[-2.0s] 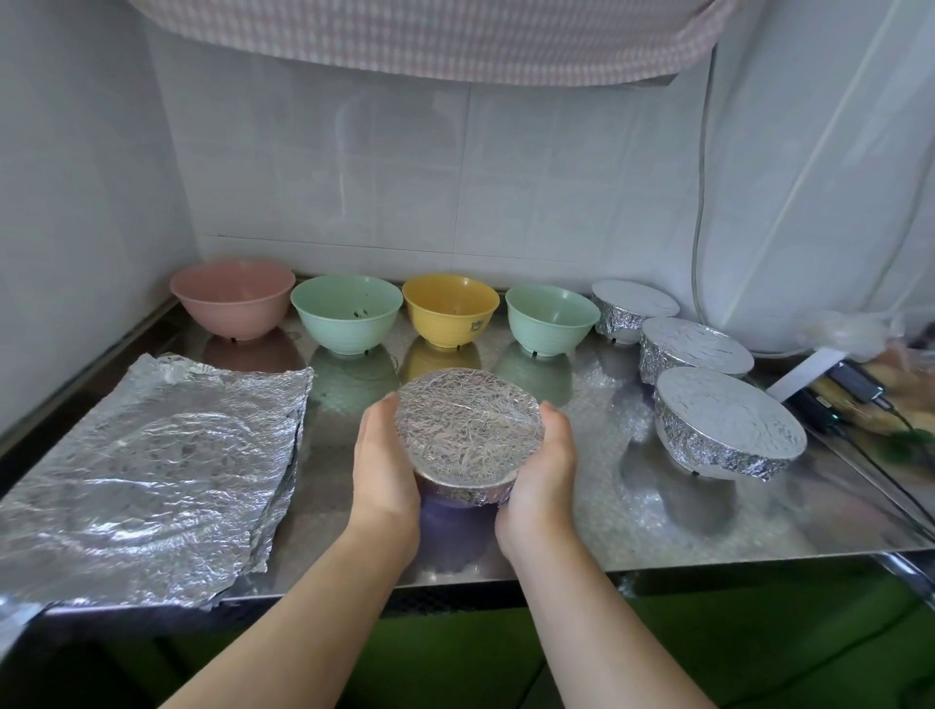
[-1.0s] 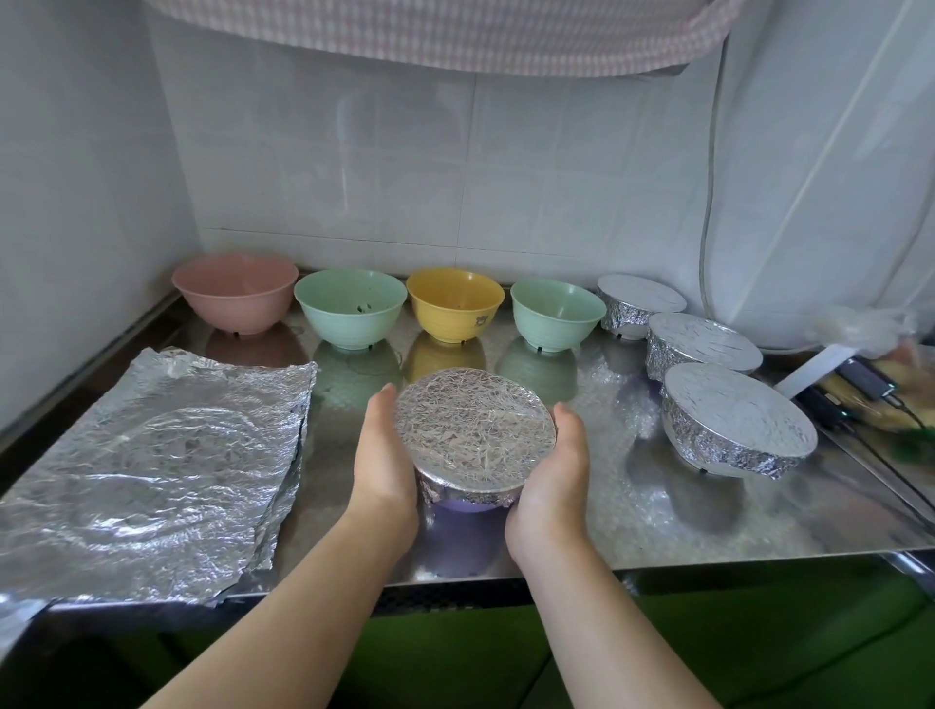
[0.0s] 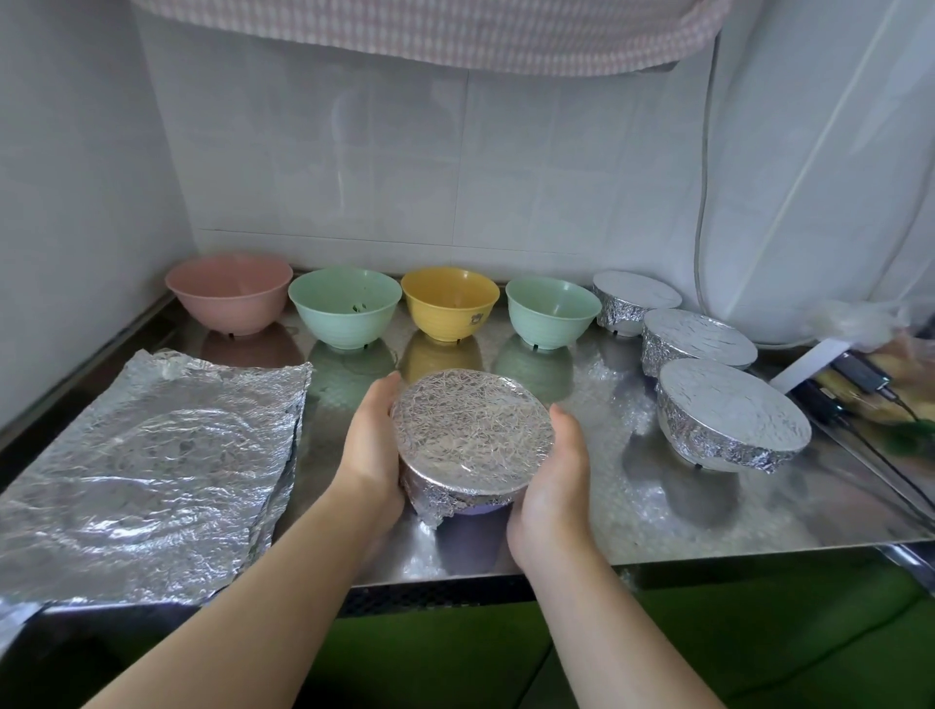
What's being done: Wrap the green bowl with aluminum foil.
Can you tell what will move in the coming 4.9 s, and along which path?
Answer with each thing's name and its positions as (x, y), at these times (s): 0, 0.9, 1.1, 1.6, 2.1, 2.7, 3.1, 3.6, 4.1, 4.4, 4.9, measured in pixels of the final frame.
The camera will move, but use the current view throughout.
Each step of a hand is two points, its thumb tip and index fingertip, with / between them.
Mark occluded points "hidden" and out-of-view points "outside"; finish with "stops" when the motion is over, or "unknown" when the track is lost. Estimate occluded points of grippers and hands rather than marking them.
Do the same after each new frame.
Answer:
foil-covered purple bowl: (472, 441) (476, 443) (476, 443) (475, 442) (480, 442) (482, 444) (484, 444) (484, 445) (488, 445) (494, 446) (499, 451)
left hand: (394, 379)/(442, 395) (405, 379)/(447, 386) (405, 387)/(448, 390) (420, 357)/(442, 365) (409, 356)/(432, 360) (394, 388)/(442, 390) (400, 401)/(440, 394) (405, 417)/(440, 398) (406, 401)/(431, 396) (416, 408)/(448, 410) (439, 366)/(474, 369)
right hand: (548, 406)/(515, 402) (555, 415)/(521, 406) (556, 405)/(522, 402) (558, 423)/(528, 406) (567, 409)/(538, 396) (569, 421)/(531, 405) (584, 428)/(535, 421) (582, 439)/(540, 414) (581, 439)/(541, 417) (579, 429)/(537, 414) (582, 413)/(554, 395)

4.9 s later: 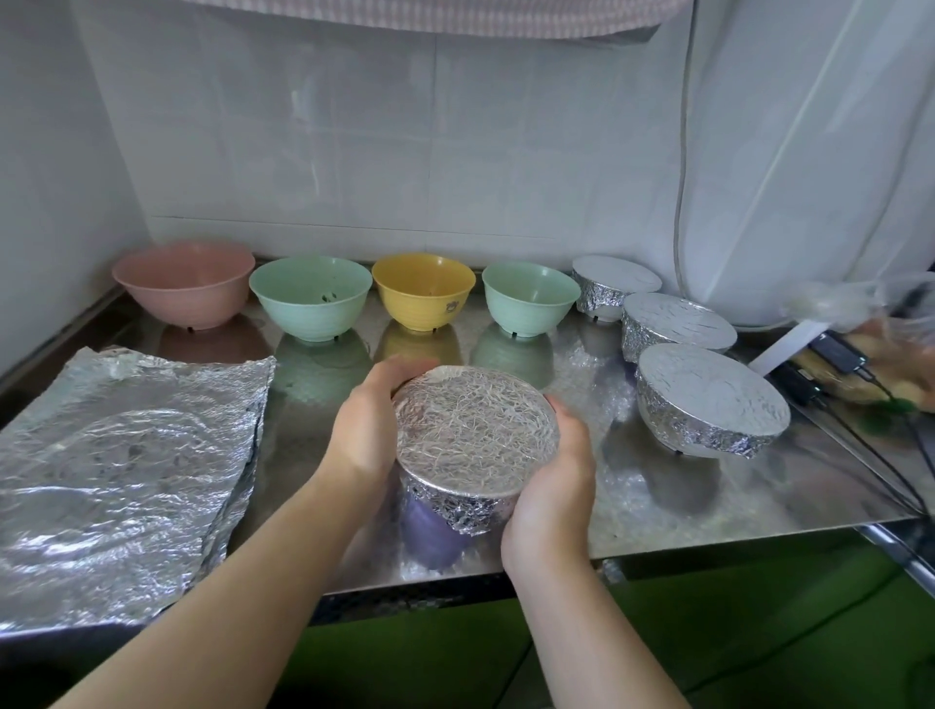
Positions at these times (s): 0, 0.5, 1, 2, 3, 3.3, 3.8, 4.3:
foil-covered purple bowl: (475, 444) (475, 443) (478, 442) (526, 388) (556, 362) stops
small green bowl with red food bits: (529, 298) (529, 298) (529, 298) (529, 298) (529, 298) (529, 298) (528, 290) (544, 232)
left hand: (405, 359)/(444, 360) (414, 376)/(448, 370) (401, 393)/(427, 385) (470, 351)/(488, 353) (498, 340)/(507, 338) (517, 300)/(526, 306) (506, 280)/(501, 286) (524, 209)/(531, 232)
right hand: (558, 404)/(529, 385) (551, 407)/(521, 387) (564, 418)/(531, 411) (606, 365)/(595, 356) (601, 362)/(608, 345) (607, 315)/(607, 290) (570, 295)/(566, 302) (597, 247)/(598, 253)

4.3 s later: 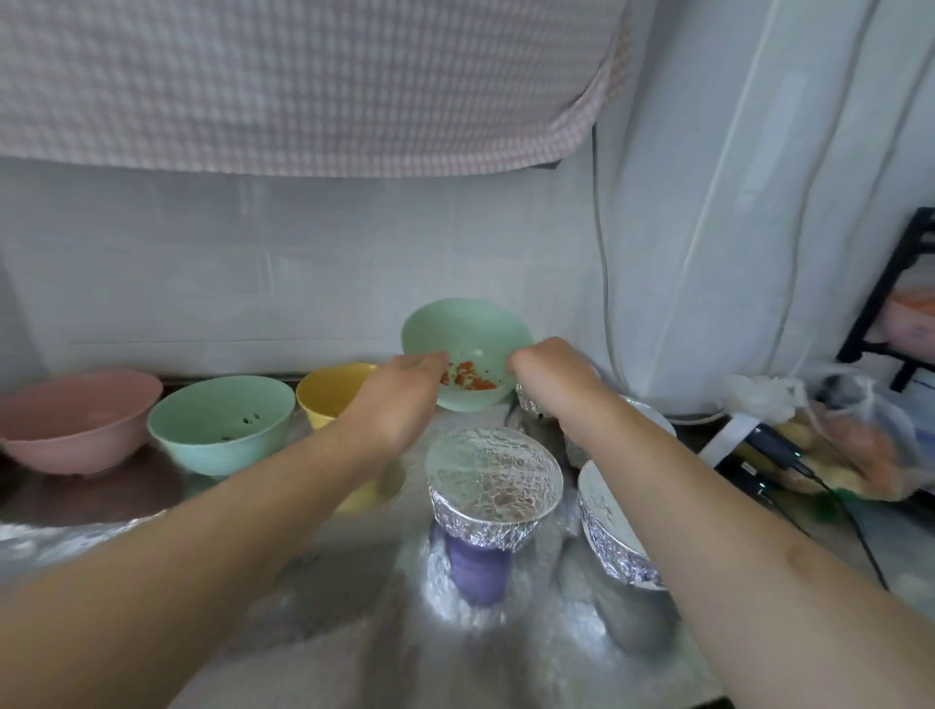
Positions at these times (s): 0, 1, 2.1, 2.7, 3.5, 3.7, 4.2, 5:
small green bowl with red food bits: (467, 352) (249, 633) (230, 642) stops
aluminum foil sheet: (58, 542) (58, 542) (121, 581) (130, 574) (134, 565) (146, 568) (215, 542) (284, 462)
left hand: (436, 344)/(448, 362) outside/(102, 689) outside outside outside outside outside outside
right hand: (518, 372)/(520, 379) (308, 658)/(338, 572) outside/(20, 705) outside/(50, 691) outside outside (128, 597)/(117, 622) (322, 555)/(307, 587)

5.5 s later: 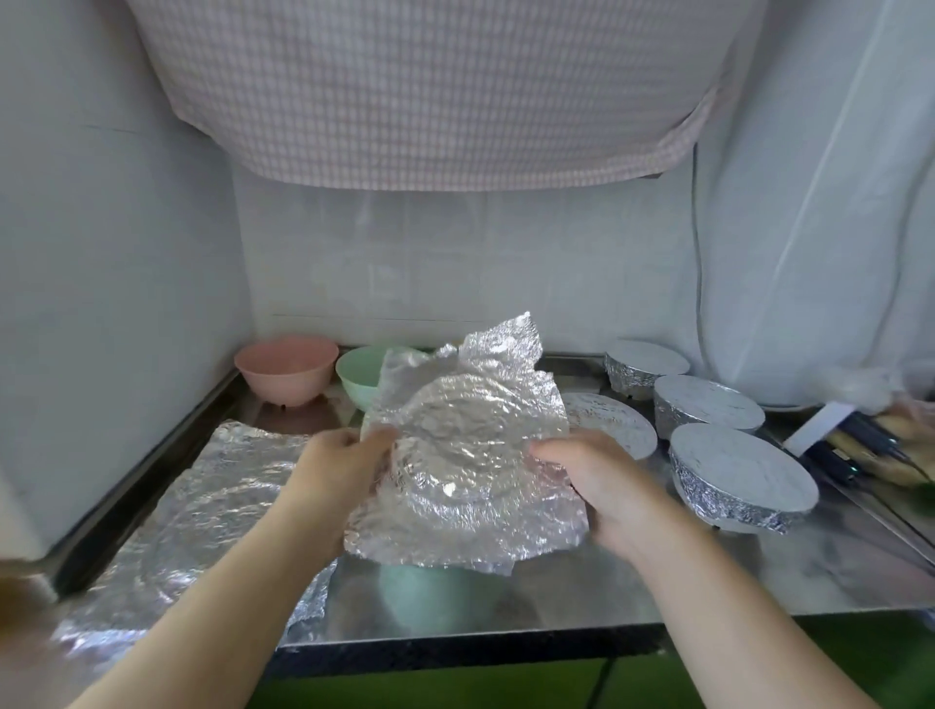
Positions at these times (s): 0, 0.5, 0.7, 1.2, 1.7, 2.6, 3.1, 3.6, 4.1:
aluminum foil sheet: (465, 450) (454, 486) (445, 487) (449, 482) (447, 489) (449, 496) (450, 490) stops
left hand: (393, 426)/(381, 464) (367, 455)/(358, 491) (353, 461)/(352, 497) (361, 444)/(355, 494) (435, 453)/(413, 445) (435, 463)/(431, 451) (450, 448)/(429, 429) (446, 461)/(416, 432) (449, 481)/(407, 439)
right hand: (514, 441)/(522, 443) (522, 467)/(541, 479) (525, 471)/(538, 491) (525, 466)/(531, 494) (464, 439)/(463, 402) (451, 445)/(443, 419) (464, 470)/(463, 430) (461, 443)/(463, 402) (460, 427)/(459, 398)

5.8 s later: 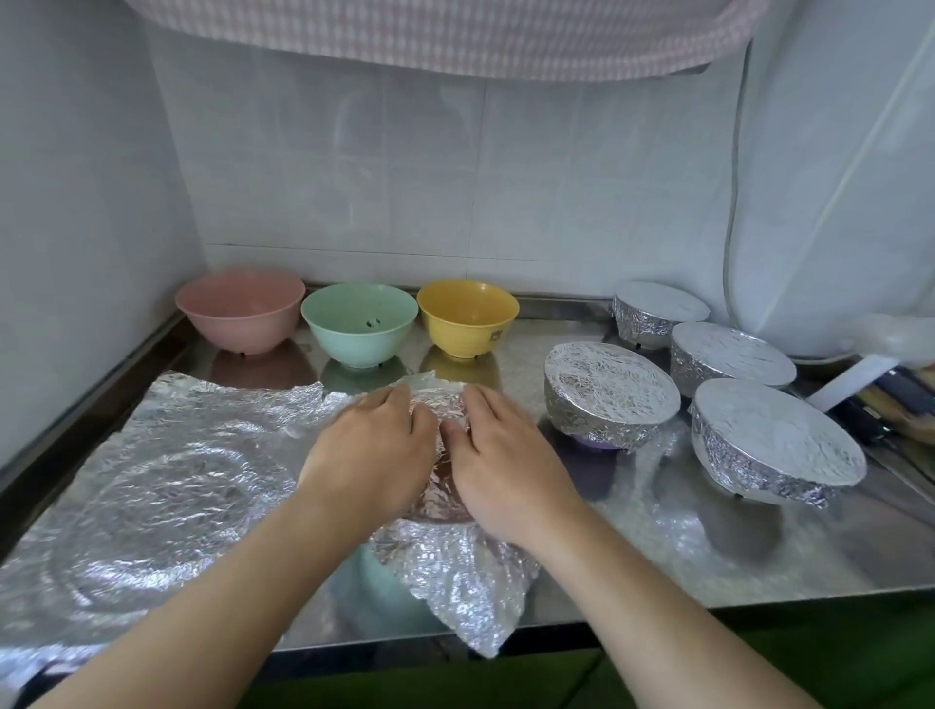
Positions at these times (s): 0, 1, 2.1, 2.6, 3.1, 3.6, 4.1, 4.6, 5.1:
aluminum foil sheet: (441, 475) (439, 443) (428, 465) (452, 477) (448, 465) (442, 464) (439, 465) (442, 460) (446, 460)
left hand: (398, 435)/(398, 454) (436, 450)/(415, 429) (412, 358)/(438, 381) (427, 413)/(428, 427) (411, 421)/(394, 389) (381, 414)/(389, 381) (397, 406)/(386, 377) (453, 450)/(364, 394) (488, 565)/(370, 387)
right hand: (449, 418)/(461, 401) (465, 455)/(483, 400) (454, 403)/(454, 412) (471, 398)/(459, 401) (489, 422)/(494, 395) (503, 417)/(499, 393) (475, 400)/(471, 382) (492, 400)/(490, 383) (463, 547)/(507, 401)

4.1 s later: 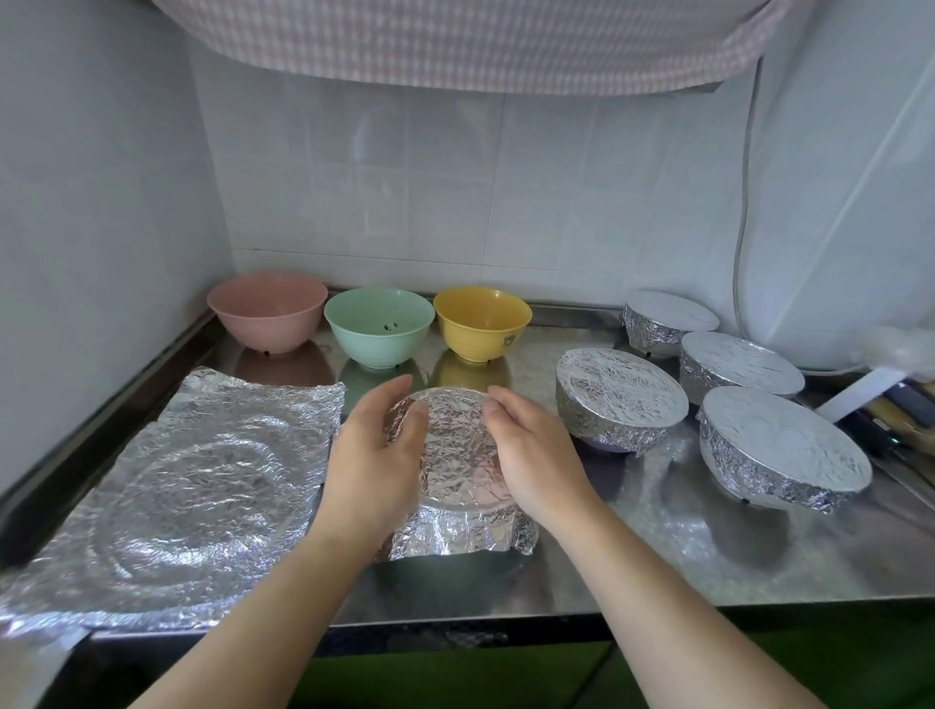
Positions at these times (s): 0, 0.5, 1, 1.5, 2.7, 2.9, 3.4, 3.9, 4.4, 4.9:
left hand: (418, 401)/(407, 375) (471, 441)/(387, 389) (503, 549)/(393, 383) (485, 550)/(398, 376) (400, 420)/(403, 393) (392, 424)/(396, 393) (474, 509)/(388, 404) (511, 541)/(408, 421) (423, 376)/(418, 353) (412, 384)/(439, 380)
right hand: (491, 398)/(487, 382) (507, 398)/(505, 383) (479, 532)/(521, 401) (489, 537)/(535, 400) (545, 421)/(531, 406) (543, 419)/(523, 408) (529, 416)/(538, 403) (525, 409)/(510, 409) (503, 406)/(499, 390) (498, 399)/(493, 385)

